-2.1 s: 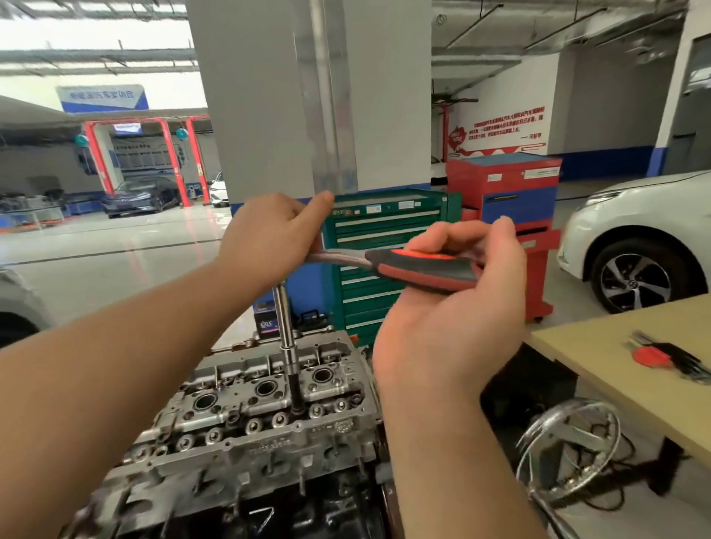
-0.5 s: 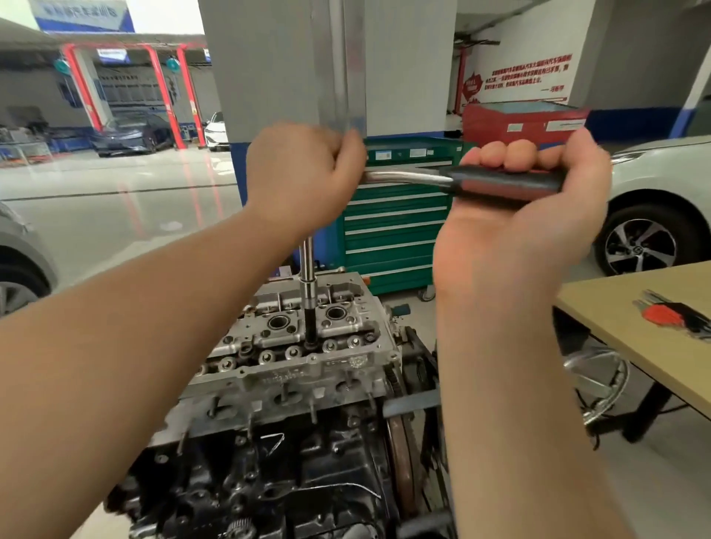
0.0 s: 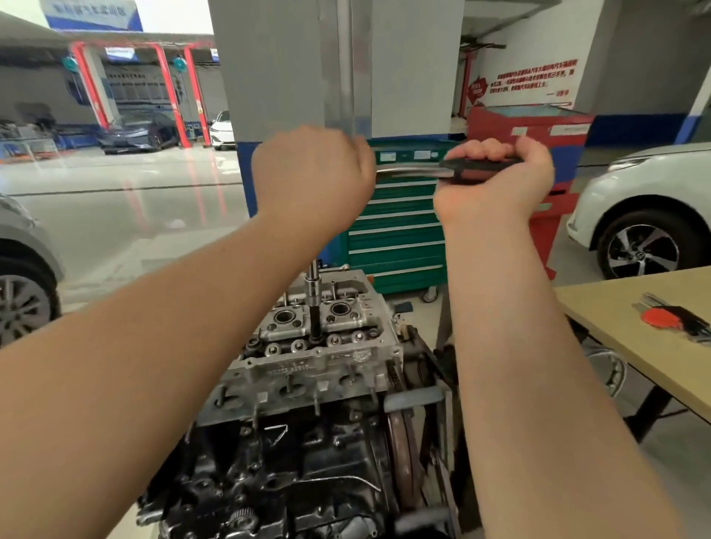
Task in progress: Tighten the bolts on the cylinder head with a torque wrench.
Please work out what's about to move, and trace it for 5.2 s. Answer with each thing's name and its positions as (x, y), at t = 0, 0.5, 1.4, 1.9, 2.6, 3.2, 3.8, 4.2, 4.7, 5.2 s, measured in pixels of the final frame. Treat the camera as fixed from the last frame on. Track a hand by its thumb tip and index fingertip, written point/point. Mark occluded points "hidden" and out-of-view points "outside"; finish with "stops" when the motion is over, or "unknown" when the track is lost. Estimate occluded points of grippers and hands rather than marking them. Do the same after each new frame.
ratchet wrench with red-black handle and socket extension: (422, 171) (413, 165) (414, 174) (428, 170) (430, 184) (405, 186) (409, 183) (414, 177) (418, 169) (401, 166)
left hand: (353, 133)/(328, 180) (337, 132)/(314, 185) (349, 137)/(341, 185) (347, 138)/(340, 187) (359, 138)/(337, 190) (338, 129)/(335, 185) (332, 131)/(328, 185) (340, 138)/(339, 185) (335, 137)/(325, 183) (327, 134)/(313, 181)
right hand: (505, 149)/(498, 143) (496, 124)/(493, 145) (509, 129)/(498, 152) (503, 127)/(500, 146) (525, 149)/(515, 169) (496, 154)/(504, 168) (491, 145)/(503, 157) (462, 155)/(490, 156) (473, 146)/(472, 145) (455, 139)/(459, 144)

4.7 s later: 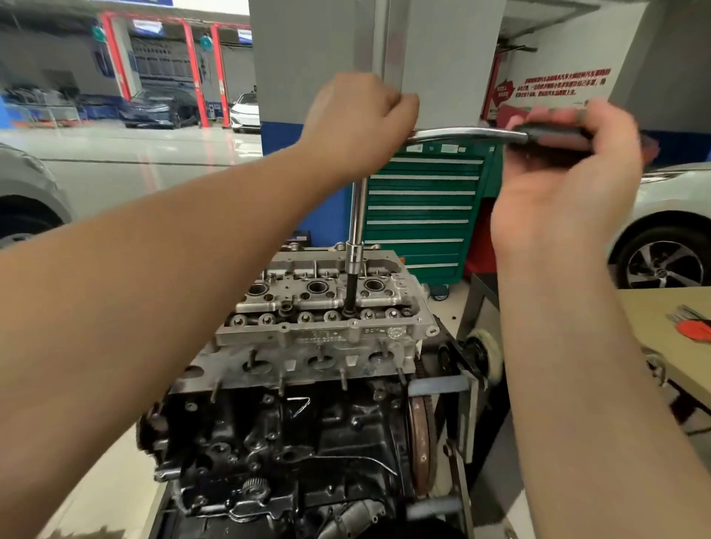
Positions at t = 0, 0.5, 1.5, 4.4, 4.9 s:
ratchet wrench with red-black handle and socket extension: (489, 134) (469, 132) (471, 133) (299, 123) (466, 140)
left hand: (400, 96)/(382, 146) (393, 92)/(373, 141) (388, 93)/(357, 145) (342, 171)/(363, 217) (352, 169)/(372, 204)
right hand: (561, 109)/(558, 110) (533, 105)/(537, 111) (534, 117)/(540, 114) unknown

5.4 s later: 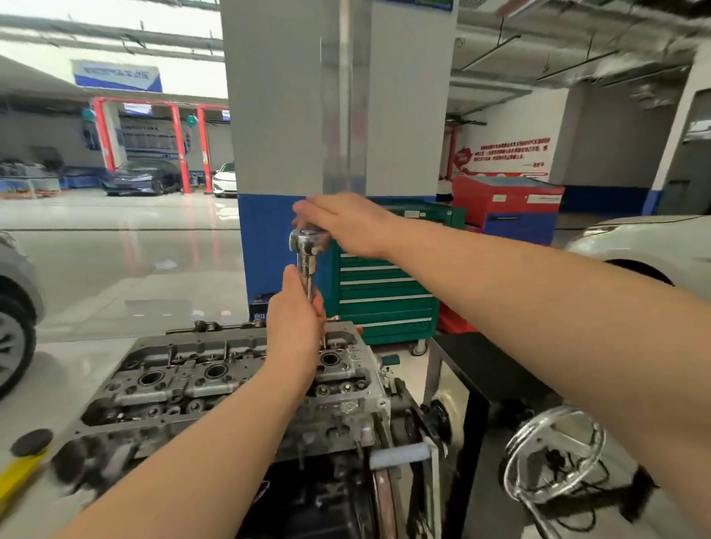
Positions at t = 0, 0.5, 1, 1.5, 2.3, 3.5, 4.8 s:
ratchet wrench with red-black handle and socket extension: (312, 235) (315, 250) (295, 243) (311, 247) (313, 236) (325, 239) (333, 240)
left hand: (291, 271)/(317, 309) (300, 264)/(318, 302) (293, 272)/(304, 310) (331, 272)/(319, 308) (330, 288)/(301, 318) (337, 290)/(315, 313) (333, 274)/(312, 295)
right hand: (301, 202)/(308, 236) (293, 231)/(328, 256) (282, 237)/(280, 237) (300, 242)/(336, 254) (316, 241)/(331, 232) (323, 244)/(316, 238) (343, 240)/(349, 245)

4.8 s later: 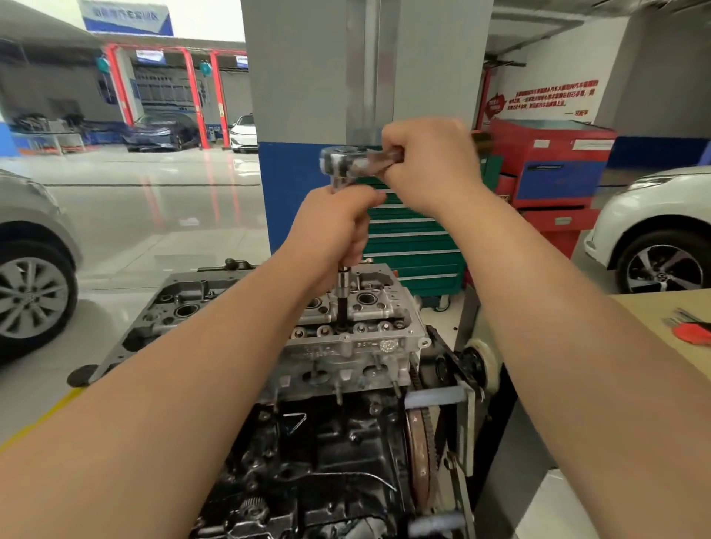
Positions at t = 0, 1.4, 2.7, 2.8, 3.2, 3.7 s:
ratchet wrench with red-black handle and socket extension: (378, 160) (408, 169) (369, 162) (391, 165) (373, 164) (371, 163)
left hand: (376, 200)/(355, 221) (372, 199)/(360, 220) (371, 198)/(357, 234) (373, 196)/(357, 236) (376, 192)/(361, 231) (376, 218)/(333, 235)
right hand: (387, 163)/(394, 168) (422, 179)/(436, 178) (377, 167)/(387, 171) (409, 172)/(425, 167) (384, 173)/(396, 172) (375, 172)/(388, 167)

